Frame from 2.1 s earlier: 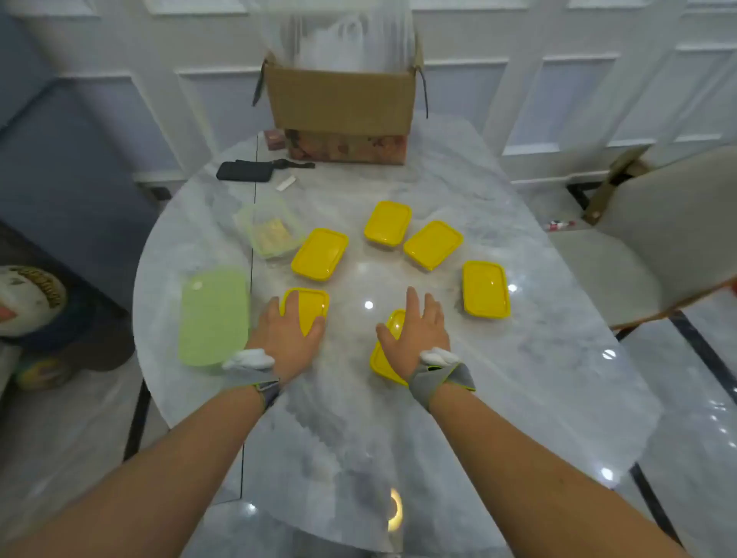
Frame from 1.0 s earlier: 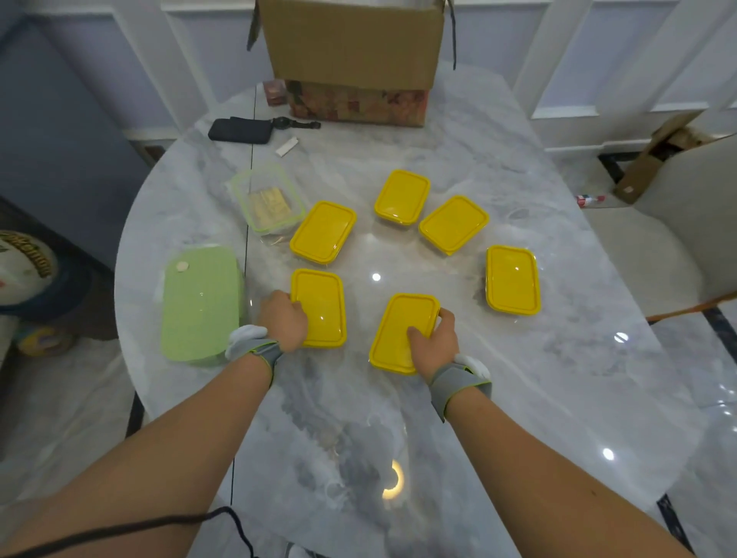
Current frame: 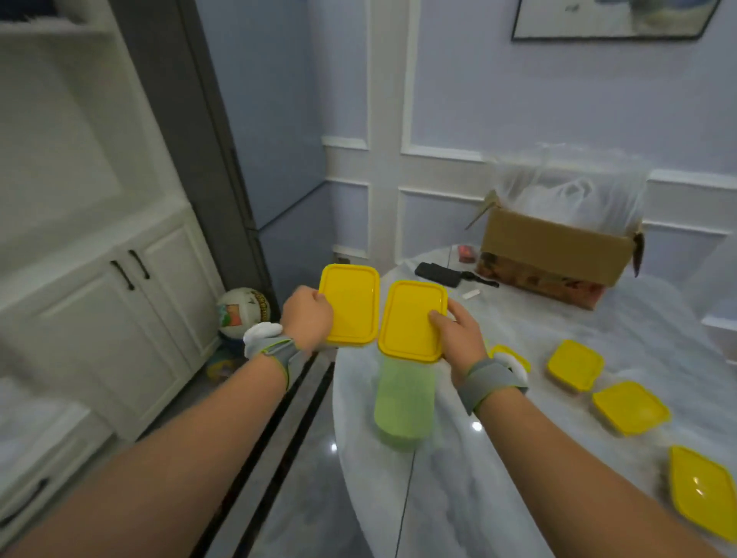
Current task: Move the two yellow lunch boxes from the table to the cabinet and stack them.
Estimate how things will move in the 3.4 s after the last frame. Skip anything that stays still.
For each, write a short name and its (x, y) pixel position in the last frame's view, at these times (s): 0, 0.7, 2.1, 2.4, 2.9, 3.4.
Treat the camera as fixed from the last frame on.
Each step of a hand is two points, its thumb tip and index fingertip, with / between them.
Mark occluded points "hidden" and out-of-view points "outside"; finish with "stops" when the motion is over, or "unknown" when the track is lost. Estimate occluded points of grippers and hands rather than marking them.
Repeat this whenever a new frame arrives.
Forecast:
yellow lunch box: (349, 304) (128, 275) (1, 225) outside outside outside
yellow lunch box: (412, 321) (219, 258) (82, 203) (75, 199) (62, 207) (26, 215)
left hand: (317, 292)/(320, 301) (81, 281)/(99, 296) outside outside outside outside
right hand: (431, 314)/(434, 299) (234, 245)/(235, 238) (91, 191)/(87, 187) (81, 186)/(78, 184) (64, 193)/(61, 193) (29, 202)/(20, 199)

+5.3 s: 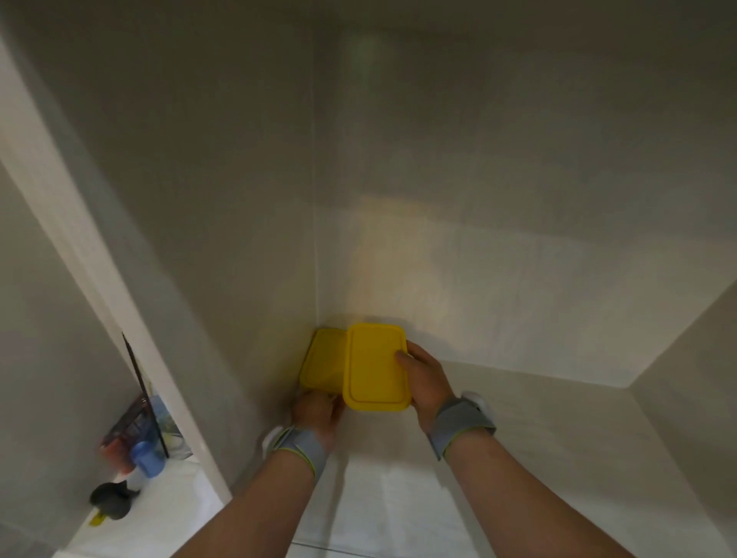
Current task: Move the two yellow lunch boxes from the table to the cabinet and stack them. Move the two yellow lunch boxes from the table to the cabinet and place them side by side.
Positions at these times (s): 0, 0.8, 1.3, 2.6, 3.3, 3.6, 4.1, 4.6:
yellow lunch box: (326, 361) (327, 388) (327, 388) (327, 388) (327, 388) (327, 388) hidden hidden
yellow lunch box: (377, 366) (330, 348) (330, 346) (326, 380) (326, 380) (326, 380) hidden hidden
left hand: (330, 396)/(330, 388) (314, 433)/(320, 427) (314, 439)/(323, 437) outside/(488, 517) unknown
right hand: (396, 353)/(394, 342) (349, 338)/(353, 329) (350, 341)/(352, 333) outside/(605, 557) unknown

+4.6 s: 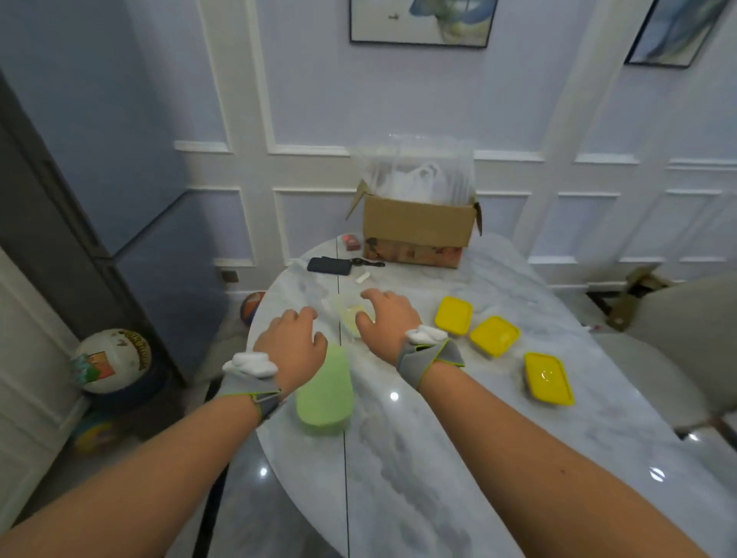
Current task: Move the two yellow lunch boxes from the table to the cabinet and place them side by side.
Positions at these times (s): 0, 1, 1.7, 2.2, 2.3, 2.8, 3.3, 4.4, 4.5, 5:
yellow lunch box: (494, 336) (494, 336) (501, 334) (503, 340) (504, 341) (483, 315) (399, 286) outside outside outside
yellow lunch box: (548, 379) (548, 379) (551, 377) (552, 375) (552, 373) (536, 354) (462, 320) (38, 340) outside outside
left hand: (320, 331)/(315, 314) (514, 337)/(504, 329) (517, 361)/(498, 333) (515, 364)/(494, 330) (519, 362)/(497, 327) (504, 337)/(480, 303) (423, 307)/(392, 271) outside outside outside
right hand: (361, 314)/(364, 296) (537, 338)/(550, 321) (524, 366)/(545, 351) (526, 373)/(548, 348) (526, 371)/(547, 346) (508, 355)/(527, 323) (430, 328)/(449, 285) outside/(31, 281) outside outside

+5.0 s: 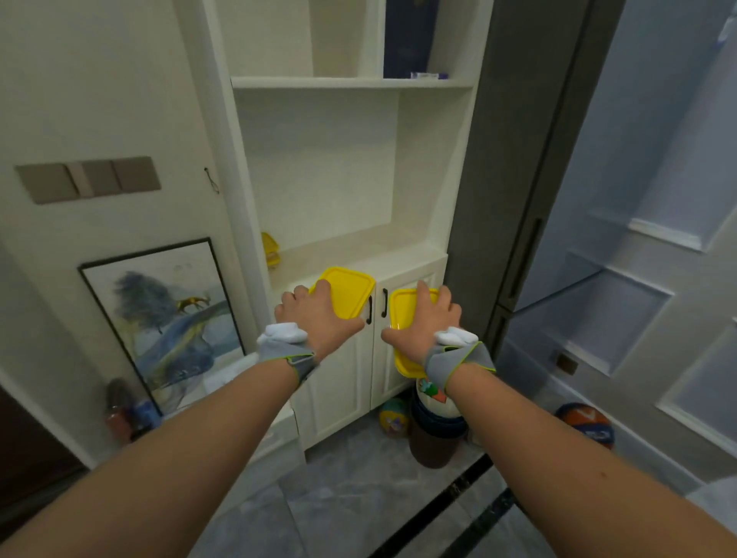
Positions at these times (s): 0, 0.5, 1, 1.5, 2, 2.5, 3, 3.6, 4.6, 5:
yellow lunch box: (340, 297) (335, 245) (321, 235) (308, 238) (306, 251) (302, 248) (302, 248) (291, 243) (295, 248) (296, 251)
yellow lunch box: (418, 331) (389, 261) (366, 231) (339, 224) (336, 223) (334, 228) (328, 228) (322, 225) (289, 232) (289, 233)
left hand: (360, 321)/(326, 295) (352, 262)/(326, 247) (339, 247)/(314, 240) (325, 247)/(301, 243) (324, 254)/(298, 256) (321, 249)/(295, 250) (322, 258)/(315, 261) (309, 248)/(305, 251) (297, 258)/(288, 268) (292, 253)/(291, 260)
right hand: (382, 334)/(421, 282) (364, 265)/(392, 229) (346, 238)/(363, 208) (323, 230)/(335, 207) (321, 229)/(327, 208) (320, 235)/(324, 212) (313, 236)/(318, 215) (308, 233)/(313, 211) (271, 233)/(284, 222) (292, 232)/(299, 234)

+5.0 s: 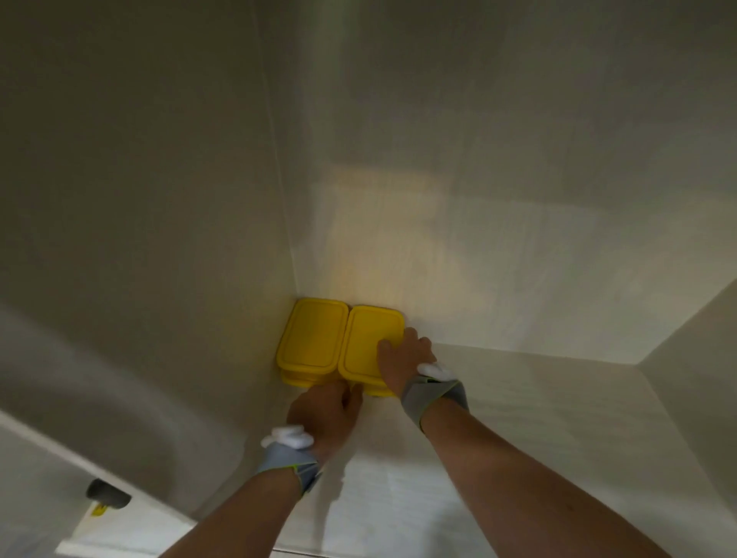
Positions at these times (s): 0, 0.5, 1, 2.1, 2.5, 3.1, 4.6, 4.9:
left hand: (358, 388)/(340, 412) (358, 383)/(351, 400) (361, 410)/(345, 433) unknown
right hand: (384, 338)/(403, 337) (384, 334)/(402, 332) (436, 356)/(457, 352) unknown

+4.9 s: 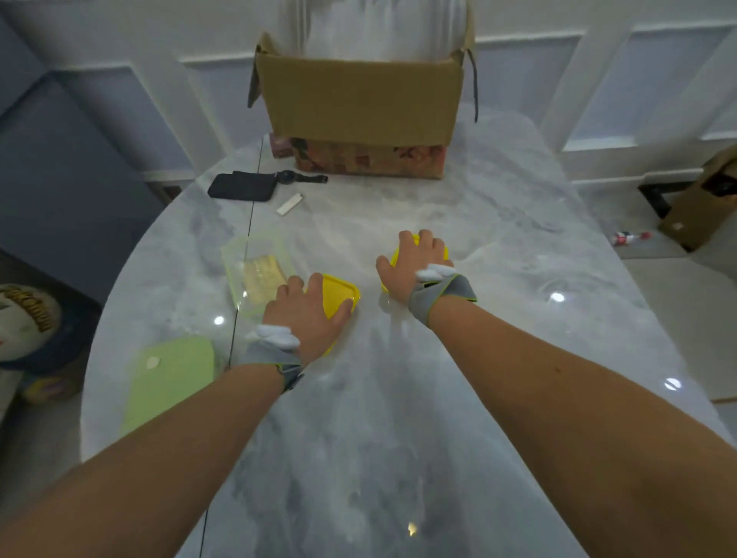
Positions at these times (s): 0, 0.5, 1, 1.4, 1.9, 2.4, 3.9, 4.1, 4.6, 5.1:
yellow lunch box: (329, 308) (332, 305) (330, 295) (213, 269) outside outside outside outside outside outside
yellow lunch box: (415, 262) (416, 266) (413, 252) (314, 220) outside outside outside outside outside outside
left hand: (350, 302)/(319, 287) (363, 304)/(326, 274) (359, 300)/(316, 261) (244, 274)/(172, 224) outside outside outside outside outside outside
right hand: (382, 258)/(405, 241) (373, 272)/(415, 242) (380, 266)/(403, 241) (270, 247)/(298, 203) outside outside outside outside outside outside

